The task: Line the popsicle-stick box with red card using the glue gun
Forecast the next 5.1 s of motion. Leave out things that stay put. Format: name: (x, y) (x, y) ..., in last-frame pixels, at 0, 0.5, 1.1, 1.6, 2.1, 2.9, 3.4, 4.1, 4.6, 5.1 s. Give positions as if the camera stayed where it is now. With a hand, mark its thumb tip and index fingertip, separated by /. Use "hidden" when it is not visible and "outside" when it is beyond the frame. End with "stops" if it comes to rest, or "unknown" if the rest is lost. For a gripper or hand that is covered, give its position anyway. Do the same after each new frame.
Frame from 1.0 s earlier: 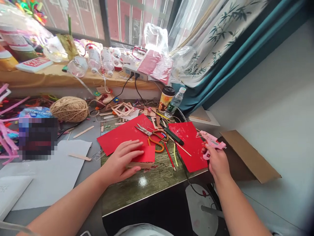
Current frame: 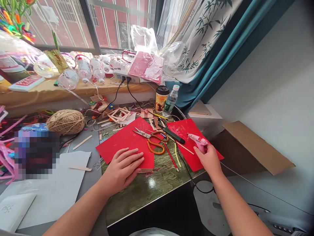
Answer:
popsicle-stick box: (141, 168) (141, 168) (143, 165) (143, 163) (146, 161) (146, 162) (146, 162) (142, 160) (141, 158) (139, 157)
small red card piece: (143, 161) (142, 159) (143, 174) (144, 173) (148, 170) (151, 173) (150, 174) (146, 172) (142, 171) (142, 169)
left hand: (136, 168)/(147, 159) (132, 162)/(135, 150) (142, 181)/(141, 156) (140, 173)/(140, 156) (140, 174)/(140, 156) (141, 180)/(140, 161) (140, 182)/(139, 159) (137, 177)/(134, 155) (135, 172)/(132, 152) (133, 169)/(131, 149)

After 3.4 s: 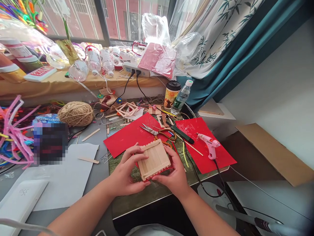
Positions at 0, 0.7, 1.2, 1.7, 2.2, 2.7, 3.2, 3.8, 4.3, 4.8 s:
popsicle-stick box: (154, 160) (150, 158) (149, 155) (147, 154) (148, 153) (150, 152) (147, 147) (148, 150) (147, 149) (150, 151)
small red card piece: (158, 173) (154, 171) (151, 170) (150, 167) (149, 161) (150, 154) (142, 144) (143, 146) (149, 151) (151, 156)
left hand: (147, 180)/(147, 157) (144, 175)/(142, 153) (142, 170)/(140, 149) (141, 166)/(139, 146) (139, 155)/(137, 143) (139, 150)/(144, 146) (135, 145)/(147, 143) (137, 147)/(143, 140) (140, 152)/(143, 143) (142, 160)/(143, 142)
right hand: (152, 179)/(164, 147) (158, 170)/(161, 148) (160, 165)/(161, 147) (162, 163)/(159, 147) (161, 160)/(160, 145) (165, 153)/(161, 139) (141, 171)/(136, 155) (154, 158)/(150, 146) (158, 155)/(165, 136) (158, 157)/(162, 138)

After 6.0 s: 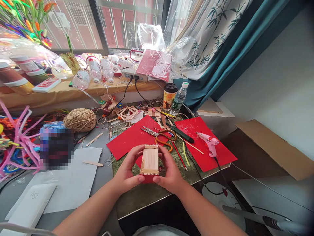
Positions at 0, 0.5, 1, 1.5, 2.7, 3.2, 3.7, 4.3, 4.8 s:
popsicle-stick box: (150, 161) (149, 169) (150, 172) (150, 171) (145, 162) (151, 163) (152, 162) stops
left hand: (143, 175)/(144, 146) (149, 193)/(143, 151) (150, 198)/(143, 155) (151, 196)/(143, 155) (142, 182)/(138, 146) (147, 185)/(142, 147) (149, 183)/(143, 144) (150, 183)/(144, 146) (150, 178)/(144, 144)
right hand: (153, 181)/(158, 145) (151, 194)/(156, 150) (151, 195)/(156, 153) (151, 193)/(156, 152) (148, 187)/(157, 147) (153, 178)/(156, 149) (154, 183)/(162, 150) (153, 183)/(162, 152) (155, 180)/(161, 153)

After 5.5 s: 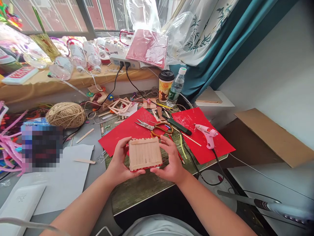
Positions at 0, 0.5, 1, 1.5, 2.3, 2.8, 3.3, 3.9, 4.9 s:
pink hot glue gun: (208, 132) (208, 132) (208, 132) (208, 132) (208, 132) (208, 132) (208, 132) (208, 132) (167, 166)
popsicle-stick box: (145, 153) (142, 151) (143, 150) (143, 149) (142, 149) (142, 149) (140, 146) (138, 143) (141, 146)
small red card piece: (146, 168) (145, 165) (145, 164) (147, 161) (146, 163) (146, 163) hidden hidden (131, 158)
left hand: (145, 171)/(131, 138) (144, 167)/(128, 138) (144, 166)/(128, 137) (143, 163)/(128, 137) (142, 166)/(128, 136) (141, 165)/(127, 136) (140, 159)/(125, 135) (139, 154)/(124, 133) (137, 159)/(130, 135)
right hand: (151, 170)/(160, 145) (155, 163)/(152, 163) (155, 160)/(154, 162) (156, 158)/(156, 159) (156, 159)/(157, 150) (156, 161)/(157, 154) (162, 159)/(163, 149) (202, 138)/(205, 135) (162, 173)/(156, 161)

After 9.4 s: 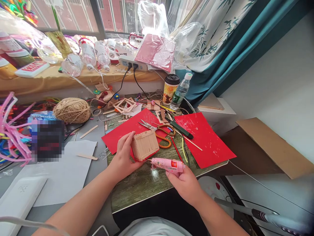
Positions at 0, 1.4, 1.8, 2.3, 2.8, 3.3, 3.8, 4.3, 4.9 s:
pink hot glue gun: (170, 165) (171, 164) (171, 164) (171, 164) (174, 163) (174, 162) (175, 162) stops
right hand: (164, 170)/(155, 161) (165, 169)/(156, 159) (166, 170)/(156, 159) (168, 170)/(156, 159) (168, 169)/(160, 156) (169, 169)/(159, 156) (171, 167)/(161, 155) (171, 166)/(162, 154) (173, 166)/(164, 154)

